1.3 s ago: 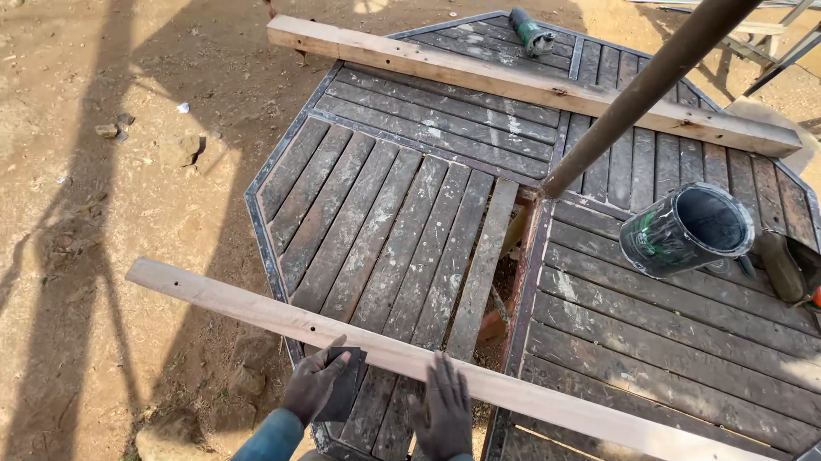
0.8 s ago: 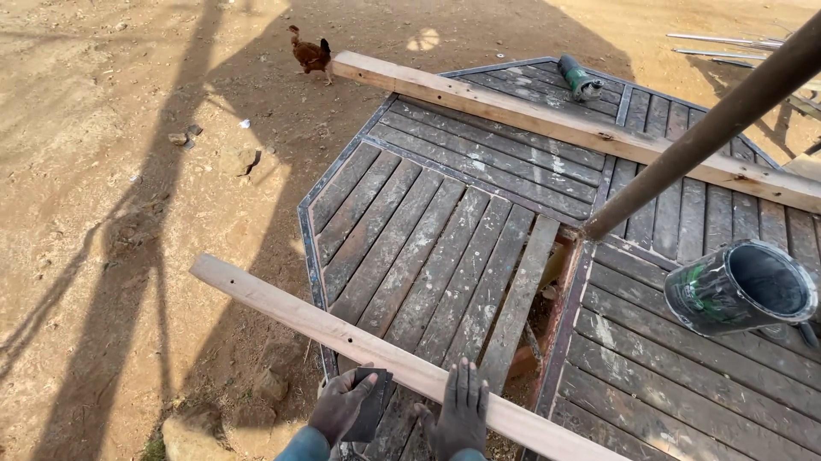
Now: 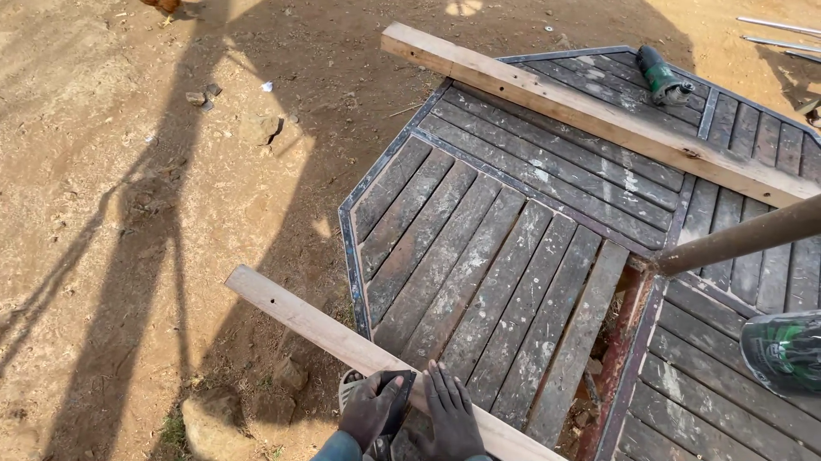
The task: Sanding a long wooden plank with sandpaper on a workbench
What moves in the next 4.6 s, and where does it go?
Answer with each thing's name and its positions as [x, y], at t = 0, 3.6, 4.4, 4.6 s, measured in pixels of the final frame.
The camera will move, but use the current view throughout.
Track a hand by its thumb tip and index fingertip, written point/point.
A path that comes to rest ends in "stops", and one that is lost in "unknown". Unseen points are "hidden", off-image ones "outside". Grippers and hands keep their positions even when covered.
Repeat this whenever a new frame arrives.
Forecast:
dark sandpaper sheet: [396, 397] [371, 344] [366, 335] [364, 333]
left hand: [400, 379]/[406, 378] [382, 309]/[388, 299] [421, 346]/[425, 334] [371, 293]/[371, 282]

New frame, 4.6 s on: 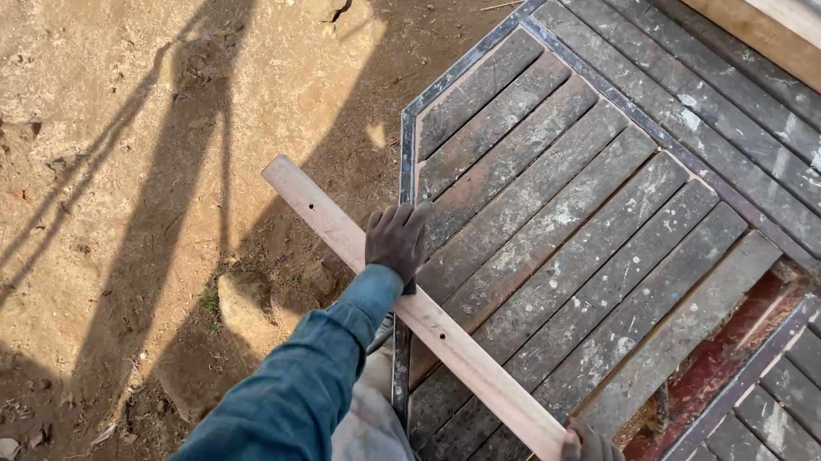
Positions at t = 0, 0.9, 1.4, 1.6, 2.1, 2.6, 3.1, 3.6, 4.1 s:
dark sandpaper sheet: [408, 271] [322, 188] [317, 186] hidden hidden hidden [442, 320] hidden hidden
left hand: [425, 227]/[428, 213] [324, 138]/[325, 125] [315, 133]/[316, 118] [420, 231]/[439, 219] [448, 251]/[467, 226] [441, 250]/[460, 226] [453, 276]/[468, 258] [409, 233]/[424, 219] [395, 225]/[408, 208]
right hand: [531, 420]/[551, 401] [430, 343]/[459, 316] [435, 340]/[460, 314] [429, 340]/[458, 313] [428, 333]/[458, 313] [430, 342]/[457, 312] [442, 347]/[463, 323] [428, 346]/[457, 315] [428, 344]/[455, 315]

